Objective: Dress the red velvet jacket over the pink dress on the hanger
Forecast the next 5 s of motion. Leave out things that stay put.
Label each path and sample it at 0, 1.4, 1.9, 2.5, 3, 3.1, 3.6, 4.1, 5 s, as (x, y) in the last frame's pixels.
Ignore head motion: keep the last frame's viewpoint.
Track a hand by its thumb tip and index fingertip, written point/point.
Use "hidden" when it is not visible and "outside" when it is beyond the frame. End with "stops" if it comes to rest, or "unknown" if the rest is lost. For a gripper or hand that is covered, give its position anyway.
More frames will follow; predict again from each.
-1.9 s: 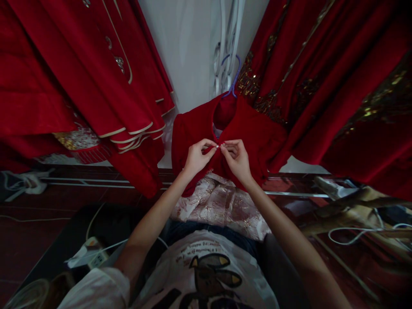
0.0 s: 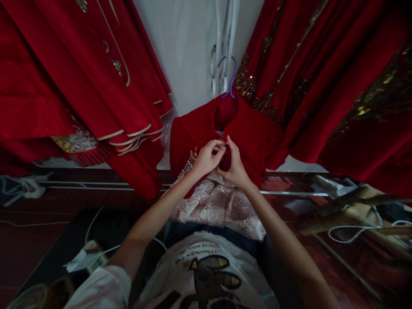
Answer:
red velvet jacket: (225, 135) (225, 141) (225, 141) (225, 140) (226, 141) stops
left hand: (224, 149)/(226, 145) (199, 156)/(195, 153) (200, 155)/(200, 150) (201, 153)/(200, 150) (196, 160)/(195, 157) (195, 169)/(195, 166) (209, 177)/(200, 176) (206, 176)/(200, 174) (201, 174)/(202, 175)
right hand: (219, 165)/(228, 138) (206, 157)/(208, 151) (205, 152)/(202, 149) (205, 151)/(202, 150) (211, 156)/(209, 155) (215, 163)/(213, 163) (217, 178)/(219, 172) (219, 180)/(220, 174) (208, 175)/(208, 172)

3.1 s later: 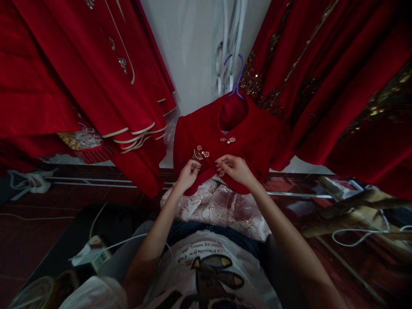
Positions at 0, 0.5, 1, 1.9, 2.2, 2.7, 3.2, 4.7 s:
left hand: (199, 168)/(199, 165) (213, 177)/(203, 175) (209, 175)/(203, 173) (204, 174)/(205, 174) (205, 175)/(206, 174) (208, 178)/(207, 175) (203, 177)/(201, 173) (203, 163)/(201, 162)
right hand: (219, 162)/(217, 163) (221, 177)/(223, 172) (223, 180)/(224, 173) (211, 174)/(212, 172) (211, 176)/(211, 172) (211, 175)/(210, 172) (213, 173)/(212, 170) (214, 181)/(214, 178)

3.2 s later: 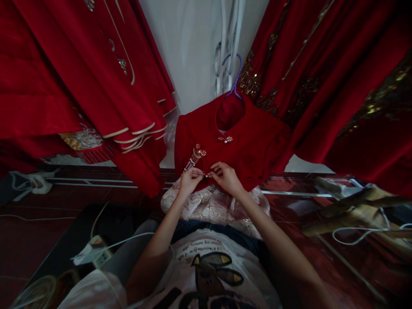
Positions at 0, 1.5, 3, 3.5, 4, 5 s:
left hand: (203, 176)/(201, 173) (202, 163)/(201, 161) (215, 157)/(216, 157) unknown
right hand: (213, 172)/(212, 169) (213, 180)/(213, 177) (221, 188)/(220, 185) (223, 184)/(221, 183) (219, 188)/(216, 187) (130, 196)/(133, 197)

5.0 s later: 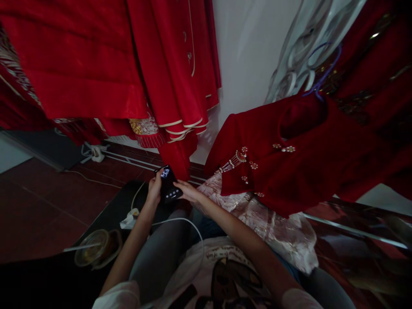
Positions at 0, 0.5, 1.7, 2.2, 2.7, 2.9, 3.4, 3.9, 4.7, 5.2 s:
black smartphone: (169, 185) (168, 185) (169, 183) (169, 184) (169, 184) (170, 183) (164, 189) (169, 198) (199, 248) (199, 248)
left hand: (164, 170)/(167, 173) (153, 168)/(165, 169) (154, 170)/(166, 170) unknown
right hand: (171, 183)/(172, 185) (174, 185)/(173, 182) (174, 196)/(175, 176) (174, 196)/(174, 177) (174, 197)/(175, 178) (174, 196)/(176, 177) (179, 190)/(181, 178) (196, 189)/(193, 181) (287, 189)/(277, 180) (297, 191)/(285, 181)

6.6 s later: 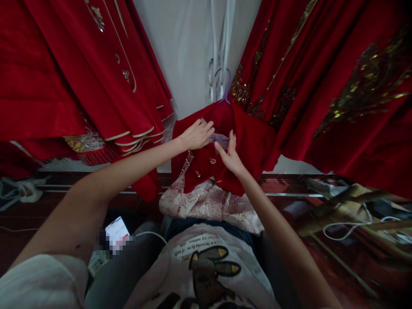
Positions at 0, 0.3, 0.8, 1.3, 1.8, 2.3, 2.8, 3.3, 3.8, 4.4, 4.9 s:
red velvet jacket: (223, 150) (223, 129) (227, 121) (226, 133) (181, 163) stops
pink brocade dress: (213, 203) (213, 203) (213, 203) (213, 203) (218, 184) (217, 185) (219, 190) (220, 191) (220, 191) (219, 188) (220, 186)
purple hanger: (225, 100) (225, 100) (225, 100) (225, 100) (225, 100) (225, 100) (219, 114) (215, 120) (216, 120) (219, 118) (225, 115)
left hand: (209, 139)/(212, 134) (203, 133)/(210, 121) (190, 126)/(200, 116) (185, 136)/(190, 120) (194, 126)/(190, 131) (178, 141)/(176, 150) (221, 153)/(219, 152) (204, 149)/(201, 148) (203, 147)/(199, 148) (213, 150)/(210, 150) (223, 147)/(224, 148)
right hand: (217, 143)/(229, 130) (240, 142)/(252, 128) (276, 117)/(277, 114) (277, 133)/(270, 132) (272, 122)/(270, 123) (275, 148)/(271, 147) (258, 147)/(255, 148) (287, 144)/(284, 142) (286, 143)/(283, 142) (264, 124)/(263, 122) (261, 116)/(259, 116)

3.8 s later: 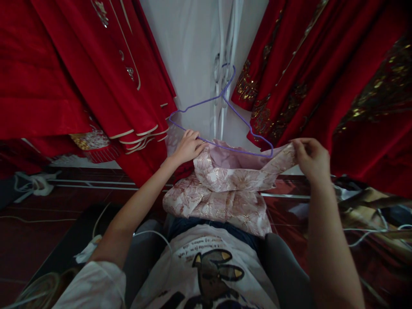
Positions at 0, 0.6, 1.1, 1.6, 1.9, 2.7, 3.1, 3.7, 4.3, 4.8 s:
red velvet jacket: (184, 171) (184, 171) (184, 171) (184, 171) (184, 171) (186, 164) (189, 159) (195, 146) (198, 142) (200, 139)
pink brocade dress: (223, 191) (223, 187) (223, 185) (219, 181) (219, 181) (221, 179) (222, 179) (228, 183) (224, 185) (224, 185)
purple hanger: (220, 118) (224, 115) (230, 112) (230, 112) (230, 112) (227, 112) (228, 112) (233, 110) (232, 110) (229, 109)
left hand: (207, 145)/(203, 147) (217, 148)/(213, 148) (228, 146)/(228, 147) (177, 135)/(177, 138) (176, 132)/(177, 133) (189, 159)/(187, 156) unknown
right hand: (295, 142)/(292, 141) (273, 122)/(271, 120) (269, 113)/(267, 113) (273, 111)/(274, 113) (271, 112)/(272, 113) (262, 114)/(266, 120) (262, 113)/(265, 118) (261, 116)/(265, 121) (229, 127)/(227, 128) (231, 120)/(235, 111)

